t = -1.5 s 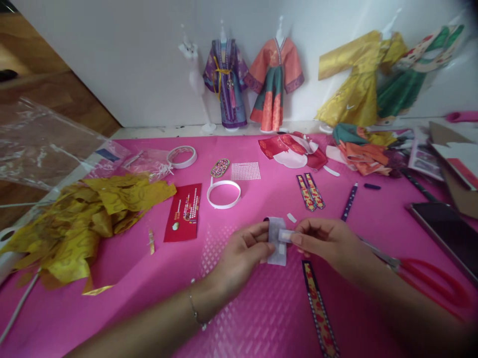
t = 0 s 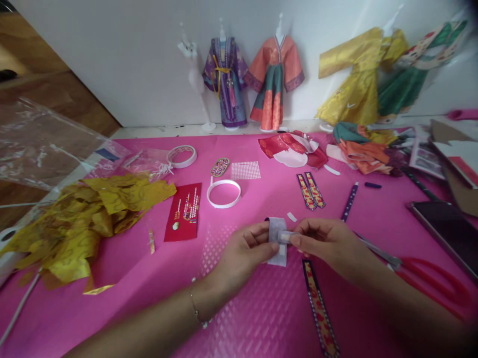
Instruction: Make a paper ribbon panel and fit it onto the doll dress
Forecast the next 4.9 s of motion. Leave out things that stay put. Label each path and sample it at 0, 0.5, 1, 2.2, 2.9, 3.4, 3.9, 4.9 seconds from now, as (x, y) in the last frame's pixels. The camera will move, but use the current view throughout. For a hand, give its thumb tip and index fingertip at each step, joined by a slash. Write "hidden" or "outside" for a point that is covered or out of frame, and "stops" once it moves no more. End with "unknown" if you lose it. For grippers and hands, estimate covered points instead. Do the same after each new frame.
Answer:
wide paper band with white back and purple front: (277, 241) (276, 241) (276, 241) (273, 242) (273, 243) (271, 245) (265, 238) (257, 229)
floral paper ribbon strip with navy border: (291, 238) (290, 239) (289, 240) (288, 241) (288, 244) (291, 249) (288, 244) (281, 227)
left hand: (287, 246)/(288, 228) (288, 246)/(288, 230) (289, 246)/(286, 233) (291, 242)/(281, 234) (290, 243)/(281, 233) (284, 237)/(279, 233) (279, 231)/(273, 229) (269, 221)/(261, 218)
right hand: (286, 235)/(294, 247) (285, 236)/(295, 248) (283, 238)/(294, 249) (282, 241)/(291, 249) (281, 243)/(287, 250) (284, 242)/(294, 250) (284, 246)/(285, 243) (310, 252)/(314, 257)

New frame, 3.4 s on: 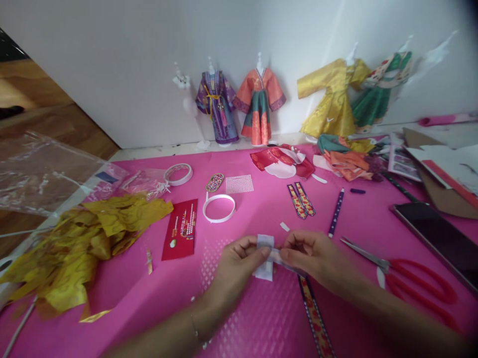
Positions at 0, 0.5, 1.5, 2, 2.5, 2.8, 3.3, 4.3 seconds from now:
wide paper band with white back and purple front: (264, 257) (259, 251) (251, 242) (259, 248) (266, 252) (259, 249) stops
floral paper ribbon strip with navy border: (284, 260) (281, 255) (273, 238) (281, 243) (277, 252) (272, 246) stops
floral paper ribbon strip with navy border: (314, 316) (314, 316) (314, 316) (307, 299) (296, 289) (286, 282) (283, 262) (284, 251)
left hand: (275, 248)/(272, 244) (271, 243)/(267, 241) (261, 233)/(255, 231) (270, 240)/(264, 235) (287, 267)/(273, 247) (278, 256)/(266, 239) (275, 252)/(266, 237) (275, 249)/(265, 235)
right hand: (277, 253)/(287, 261) (277, 257)/(279, 254) (304, 261)/(308, 265) (303, 263)/(305, 269) (279, 262)/(285, 260) (275, 259)/(283, 268) (275, 273)/(291, 270) (292, 255)/(282, 256)

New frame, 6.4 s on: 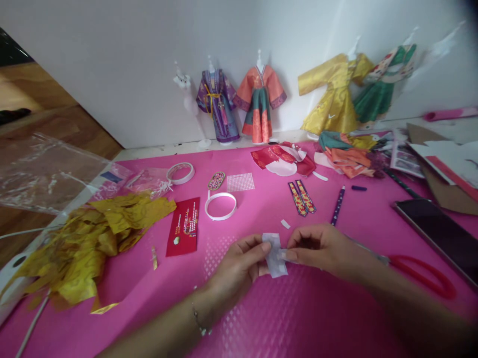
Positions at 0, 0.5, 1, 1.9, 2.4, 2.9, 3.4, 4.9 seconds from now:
left hand: (275, 244)/(275, 243) (277, 249)/(276, 245) (280, 253)/(278, 248) (283, 257)/(282, 248) (284, 257)/(283, 248) (285, 259)/(282, 250) (286, 263)/(282, 252) (291, 264)/(280, 255)

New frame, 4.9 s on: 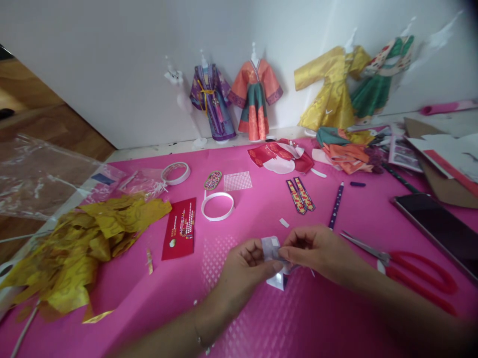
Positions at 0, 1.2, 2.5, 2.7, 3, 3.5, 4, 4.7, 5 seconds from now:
floral paper ribbon strip with navy border: (292, 261) (292, 262) (291, 262) (291, 264) (296, 264) (295, 268) (289, 265) (293, 245) (295, 240)
left hand: (291, 265)/(279, 256) (276, 246)/(274, 255) (282, 257)/(276, 254) (283, 257)/(277, 257) (291, 264)/(285, 260) (290, 264)/(286, 260) (280, 256)/(276, 257) stops
right hand: (277, 254)/(282, 257) (277, 251)/(284, 258) (278, 254)/(283, 258) (277, 260)/(284, 260) (278, 250)/(284, 256) (275, 250)/(283, 258) (285, 274)/(275, 257) (286, 247)/(281, 242) (287, 240)/(285, 240)

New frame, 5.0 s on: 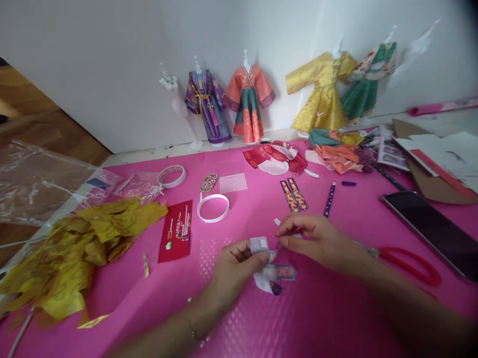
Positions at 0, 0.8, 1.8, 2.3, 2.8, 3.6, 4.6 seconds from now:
wide paper band with white back and purple front: (261, 266) (266, 267) (271, 271) stops
floral paper ribbon strip with navy border: (280, 272) (284, 275) (287, 279) stops
floral paper ribbon strip with navy border: (288, 240) (284, 258) (290, 269) (290, 271) (290, 274) stops
left hand: (275, 256)/(270, 254) (282, 263)/(276, 261) (285, 268)/(280, 269) (282, 265)/(275, 268) (282, 265)/(273, 270) (283, 265)/(271, 266) (284, 267)/(276, 268)

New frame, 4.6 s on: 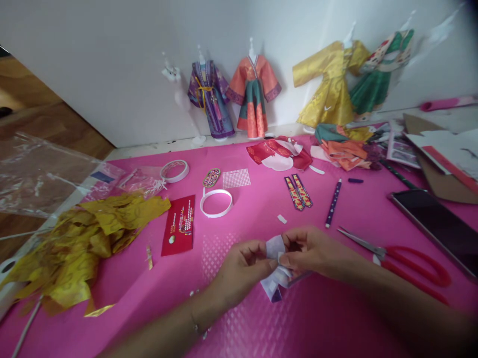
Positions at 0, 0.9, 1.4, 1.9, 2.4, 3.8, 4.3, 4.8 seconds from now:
floral paper ribbon strip with navy border: (294, 272) (294, 272) (295, 272) (294, 272) (294, 272) (284, 263) stops
left hand: (289, 263)/(279, 264) (287, 267)/(277, 264) (286, 266)/(274, 268) (288, 266)/(275, 264) (288, 265)/(275, 264) (282, 253)/(264, 262) (283, 256)/(264, 264) (279, 250)/(266, 257)
right hand: (275, 267)/(280, 265) (278, 267)/(286, 264) (279, 267)/(286, 265) (275, 267)/(284, 264) (273, 266)/(281, 264) (279, 253)/(280, 263) (283, 253)/(284, 264) (287, 249)/(288, 258)

